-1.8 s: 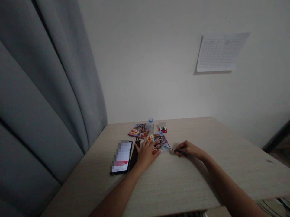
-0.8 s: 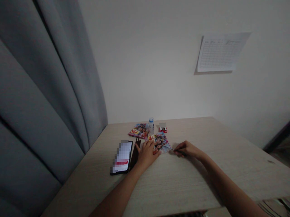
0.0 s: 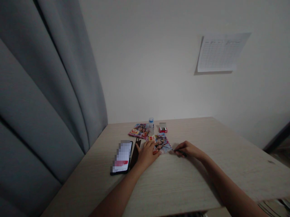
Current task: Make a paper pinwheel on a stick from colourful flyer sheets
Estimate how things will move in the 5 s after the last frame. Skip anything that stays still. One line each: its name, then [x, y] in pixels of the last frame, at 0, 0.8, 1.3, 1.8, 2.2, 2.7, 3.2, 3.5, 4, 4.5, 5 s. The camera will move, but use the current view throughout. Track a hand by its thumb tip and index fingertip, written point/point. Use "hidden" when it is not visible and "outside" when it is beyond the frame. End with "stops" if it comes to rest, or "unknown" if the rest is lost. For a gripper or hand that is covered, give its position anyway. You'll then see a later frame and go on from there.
right hand: [177, 154]/[176, 156] [177, 153]/[177, 156] [177, 153]/[175, 156] [177, 154]/[175, 156] [177, 153]/[176, 157] [177, 153]/[174, 156] [178, 154]/[176, 157] [178, 154]/[174, 156] [178, 154]/[175, 157] [179, 153]/[176, 154] [184, 151]/[179, 151]

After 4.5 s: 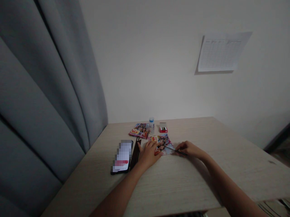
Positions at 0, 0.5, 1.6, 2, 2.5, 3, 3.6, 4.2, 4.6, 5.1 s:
black-handled scissors: [177, 151] [180, 148] [176, 141] [177, 139] [176, 142] [176, 143] [176, 144] [175, 143] [178, 142] [184, 146]
colourful square flyer sheet: [161, 144] [159, 144] [164, 147] [165, 148] [166, 147] [166, 145] [166, 146] [165, 144] [163, 143] [163, 143]
left hand: [162, 153]/[160, 145] [159, 153]/[159, 144] [160, 154]/[160, 147] [159, 153]/[161, 147] [157, 150]/[159, 146] [161, 155]/[160, 146] [157, 150]/[159, 146] [161, 153]/[161, 147] [160, 151]/[159, 146] [159, 149]/[159, 146]
right hand: [179, 153]/[176, 154] [185, 151]/[179, 151] [179, 145]/[175, 139] [181, 145]/[176, 139] [180, 147]/[176, 141] [180, 147]/[176, 142] [179, 149]/[175, 143] [178, 147]/[175, 142] [179, 145]/[177, 144] [185, 147]/[186, 151]

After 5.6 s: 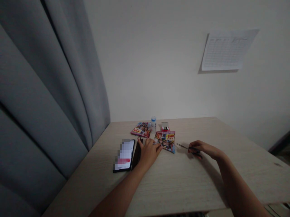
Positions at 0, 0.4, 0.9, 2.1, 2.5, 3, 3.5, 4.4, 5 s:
left hand: [162, 147]/[161, 146] [168, 152]/[166, 149] [165, 153]/[164, 144] [164, 155]/[164, 145] [164, 154]/[165, 145] [164, 154]/[165, 145] [164, 154]/[164, 146] [161, 154]/[162, 143] [159, 150]/[165, 143]
right hand: [190, 151]/[191, 155] [190, 153]/[189, 155] [192, 153]/[187, 154] [197, 152]/[190, 153] [198, 153]/[190, 153] [199, 153]/[191, 154] [200, 153]/[192, 154] [198, 154]/[190, 155] [193, 156]/[189, 158]

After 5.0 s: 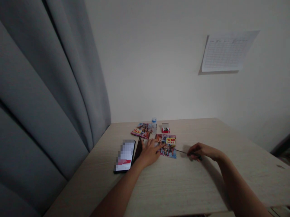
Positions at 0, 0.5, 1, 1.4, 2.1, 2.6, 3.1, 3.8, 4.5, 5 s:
black-handled scissors: [187, 153] [181, 150] [175, 151] [175, 151] [177, 154] stops
colourful square flyer sheet: [165, 146] [165, 139] [163, 138] stops
left hand: [159, 152]/[165, 144] [157, 143]/[163, 138] [163, 148]/[164, 145] [162, 147]/[163, 142] [163, 145]/[164, 144] [163, 147]/[164, 146] [161, 144]/[163, 144] [162, 145]/[164, 145] stops
right hand: [193, 158]/[189, 159] [184, 155]/[181, 155] [175, 155]/[175, 155] [173, 154]/[173, 154] [176, 158]/[177, 160] [175, 155]/[179, 160] [176, 156]/[180, 165] [175, 156]/[177, 164] [175, 154]/[179, 163] [175, 154]/[180, 163]

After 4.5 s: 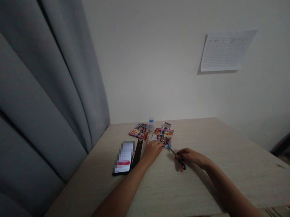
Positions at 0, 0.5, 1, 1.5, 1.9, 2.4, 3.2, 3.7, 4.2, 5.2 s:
black-handled scissors: [177, 156] [178, 155] [178, 156] [178, 155] [177, 155] [178, 152] [175, 150] [170, 151] [170, 152] [166, 150]
colourful square flyer sheet: [163, 138] [163, 138] [162, 138] [162, 138] [162, 138] [163, 136] [164, 127] [162, 126] [166, 127] [157, 124]
left hand: [163, 148]/[164, 147] [163, 147]/[164, 147] [162, 147]/[163, 148] [162, 147]/[164, 148] [163, 147]/[164, 147] [161, 145]/[161, 141] [166, 140]/[165, 141] [165, 137]/[164, 137] [167, 137]/[165, 137] [160, 136]/[158, 136]
right hand: [175, 155]/[179, 164] [175, 155]/[180, 164] [175, 155]/[180, 164] [175, 155]/[180, 164] [175, 155]/[179, 164] [177, 155]/[178, 160] [173, 153]/[174, 154] [168, 153]/[168, 153] [168, 156]/[169, 155] [164, 154]/[164, 152]

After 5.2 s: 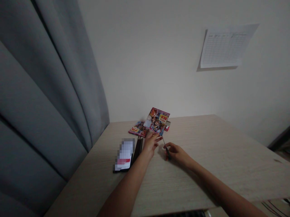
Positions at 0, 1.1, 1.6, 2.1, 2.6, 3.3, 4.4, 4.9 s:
right hand: [164, 151]/[164, 149] [159, 150]/[158, 146] stops

